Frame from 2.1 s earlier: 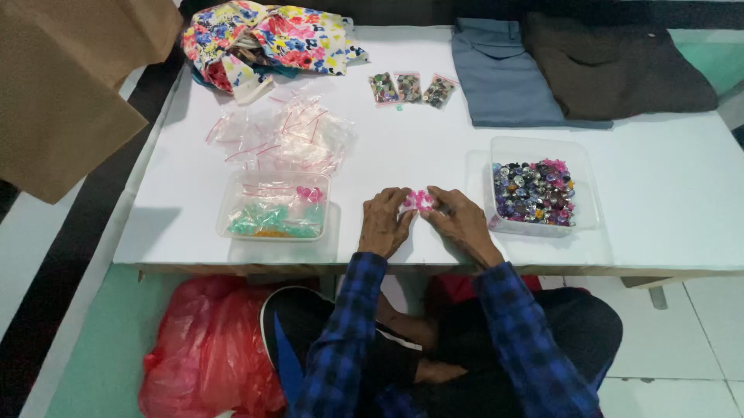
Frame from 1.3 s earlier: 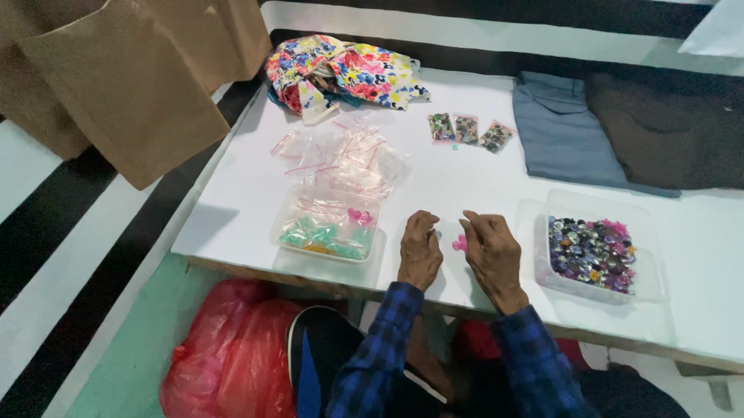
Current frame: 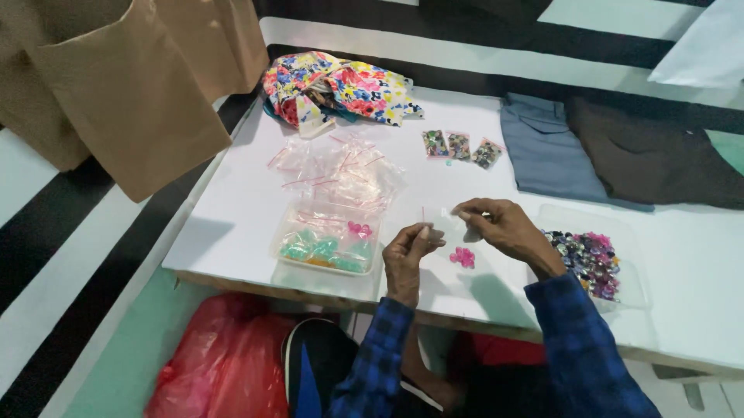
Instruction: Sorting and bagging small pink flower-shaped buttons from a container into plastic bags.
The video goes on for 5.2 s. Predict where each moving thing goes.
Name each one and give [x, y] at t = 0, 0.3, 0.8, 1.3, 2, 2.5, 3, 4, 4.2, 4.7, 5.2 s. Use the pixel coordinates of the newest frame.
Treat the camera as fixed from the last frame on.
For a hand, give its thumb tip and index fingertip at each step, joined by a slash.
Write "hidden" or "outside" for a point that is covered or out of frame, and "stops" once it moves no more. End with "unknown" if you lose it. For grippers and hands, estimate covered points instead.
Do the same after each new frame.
small clear zip bag: [444, 224] [464, 219] [456, 226] [459, 220] [468, 226] [473, 240] [472, 245] [449, 236] [449, 234] [448, 232] [440, 231]
left hand: [427, 229]/[431, 224] [449, 235]/[446, 231] [453, 240]/[457, 235] [450, 236]/[453, 233] [455, 242]/[456, 241] [470, 246]/[480, 212] [462, 253]/[464, 251] [442, 237]/[439, 236] [442, 234]/[439, 235] [445, 236]/[441, 233] [434, 231]/[430, 229]
right hand: [464, 215]/[455, 211] [484, 207]/[493, 188] [468, 236]/[463, 227] [473, 244]/[473, 214] [473, 242]/[466, 232] [482, 247]/[479, 248] [486, 254]/[484, 255] [478, 257]/[476, 250] [478, 253]/[479, 250] [463, 218]/[460, 208] [467, 259]/[461, 242]

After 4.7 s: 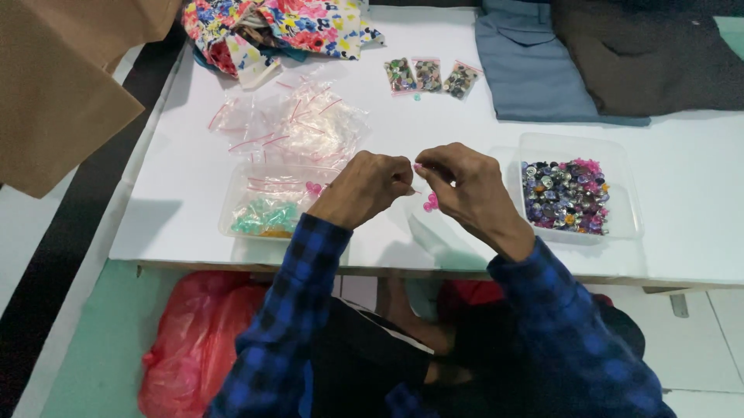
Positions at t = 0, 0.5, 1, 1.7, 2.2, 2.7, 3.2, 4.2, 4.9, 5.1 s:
small clear zip bag: [410, 186] [402, 186] [399, 188] [405, 191] [386, 182] [392, 188] [394, 188] [363, 174] [403, 185] [400, 185]
cluster of pink flower buttons: [431, 202] [432, 205] [428, 207] [428, 207] [430, 207] [387, 202] [392, 200] [355, 187] [398, 199] [397, 198]
left hand: [407, 191]/[402, 189] [396, 187]/[390, 185] [393, 188]/[391, 185] [398, 188]/[396, 186] [379, 184]/[376, 183] [386, 191]/[383, 186] [386, 187]/[385, 183] [352, 173]/[347, 177] [396, 188]/[391, 186] [394, 185]/[389, 185]
right hand: [422, 169]/[417, 158] [437, 211]/[431, 192] [445, 196]/[442, 182] [410, 174]/[409, 151] [435, 212]/[426, 201] [438, 188]/[438, 178] [403, 167]/[397, 154] [377, 177]/[376, 169] [434, 211]/[423, 203] [434, 202]/[426, 195]

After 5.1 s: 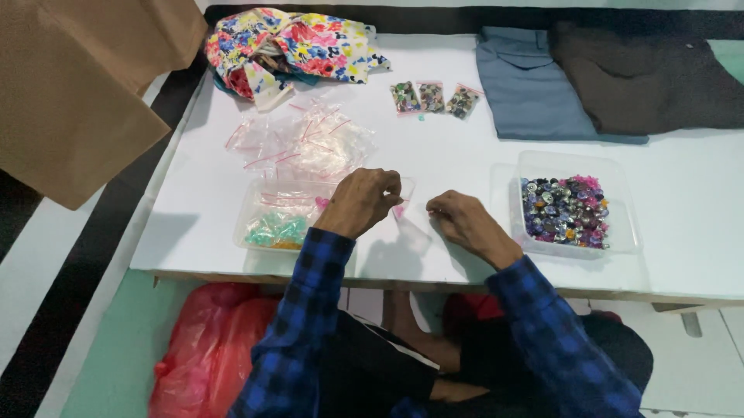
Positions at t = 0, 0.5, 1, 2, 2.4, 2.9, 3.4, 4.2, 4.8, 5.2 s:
small clear zip bag: [402, 199] [406, 199] [408, 200] [410, 214] [408, 202] [307, 196] [295, 193] [304, 199] stops
cluster of pink flower buttons: [399, 210] [403, 210] [405, 210] [409, 225] [409, 221] [324, 202] [315, 193] [325, 200] stops
left hand: [396, 199]/[391, 198] [402, 198]/[395, 198] [405, 199]/[399, 199] [417, 204]/[408, 201] [392, 194]/[382, 196] [305, 222]/[264, 207] [321, 230]/[307, 225] [318, 236]/[311, 217] [314, 244]/[310, 227] [320, 247]/[315, 228]
right hand: [435, 215]/[427, 209] [413, 191]/[400, 177] [405, 217]/[402, 155] [423, 204]/[423, 171] [406, 208]/[402, 196] [305, 196]/[302, 186] [314, 202]/[303, 182] [341, 212]/[324, 198] [338, 226]/[323, 211] [333, 232]/[323, 213]

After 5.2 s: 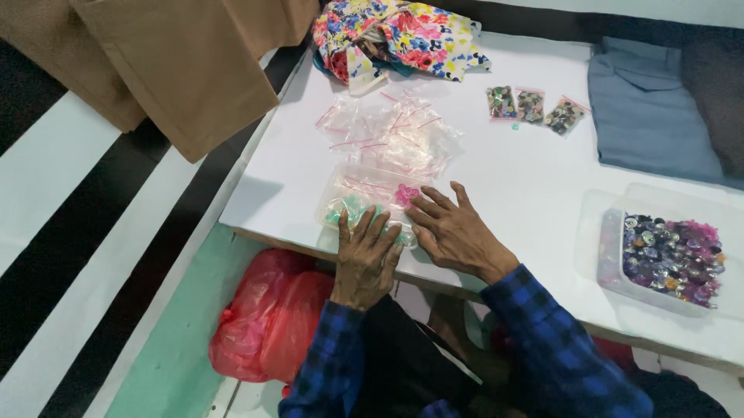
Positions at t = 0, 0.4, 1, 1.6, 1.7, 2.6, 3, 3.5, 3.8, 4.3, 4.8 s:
left hand: [403, 244]/[401, 225] [402, 244]/[401, 224] [414, 239]/[415, 222] [619, 261]/[637, 251] [638, 246]/[658, 237] [626, 226]/[658, 210] [623, 220]/[656, 213] [618, 229]/[643, 215] [647, 228]/[662, 214] [631, 225]/[638, 218] [644, 230]/[655, 218]
right hand: [415, 231]/[406, 211] [414, 231]/[407, 211] [439, 220]/[436, 205] [680, 228]/[669, 219] [673, 237]/[655, 224] [688, 253]/[680, 243] [665, 212]/[648, 205] [640, 227]/[641, 227] [660, 222]/[649, 212] [641, 226]/[642, 223] [668, 219]/[659, 222]

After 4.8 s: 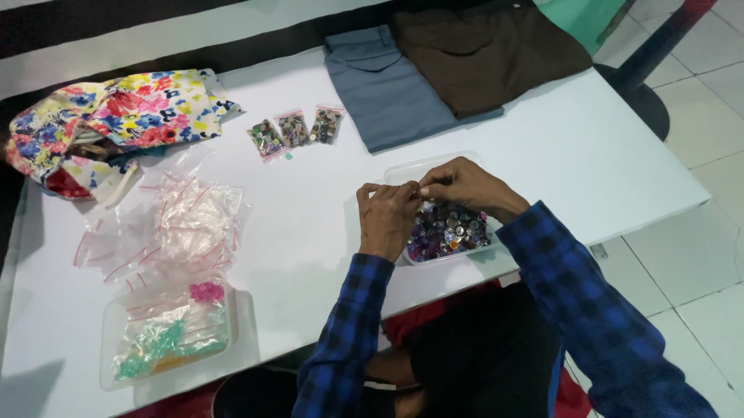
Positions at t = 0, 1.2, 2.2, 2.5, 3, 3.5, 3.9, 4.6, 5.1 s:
three pink flower buttons: hidden hidden hidden hidden [425, 191] [318, 256] [320, 257] [327, 256] [328, 258]
left hand: [418, 201]/[418, 188] [408, 192]/[409, 182] [407, 194]/[409, 184] [407, 193]/[409, 186] [410, 193]/[411, 188] [306, 259]/[302, 257] [316, 264]/[316, 255] [312, 270]/[306, 247] [312, 269]/[311, 252]
right hand: [418, 191]/[416, 195] [428, 190]/[430, 190] [442, 203]/[437, 197] [437, 198]/[432, 196] [424, 191]/[420, 180] [320, 263]/[318, 257] [323, 261]/[319, 254] [323, 264]/[317, 245] [322, 269]/[318, 245]

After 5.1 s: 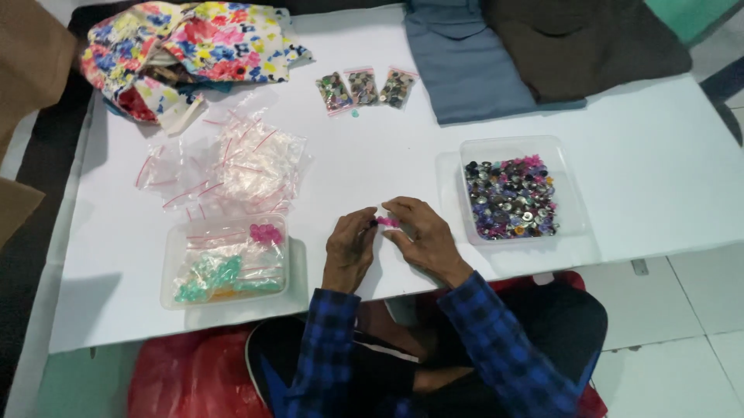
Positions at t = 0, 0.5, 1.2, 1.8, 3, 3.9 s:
left hand: [373, 229]/[377, 212] [481, 202]/[491, 196] [493, 181]/[501, 164] [494, 177]/[498, 171] [483, 178]/[490, 172] [496, 179]/[494, 175]
right hand: [384, 230]/[385, 207] [517, 178]/[512, 169] [513, 179]/[504, 176] [497, 176]/[496, 168] [505, 174]/[508, 171] [509, 168]/[501, 164]

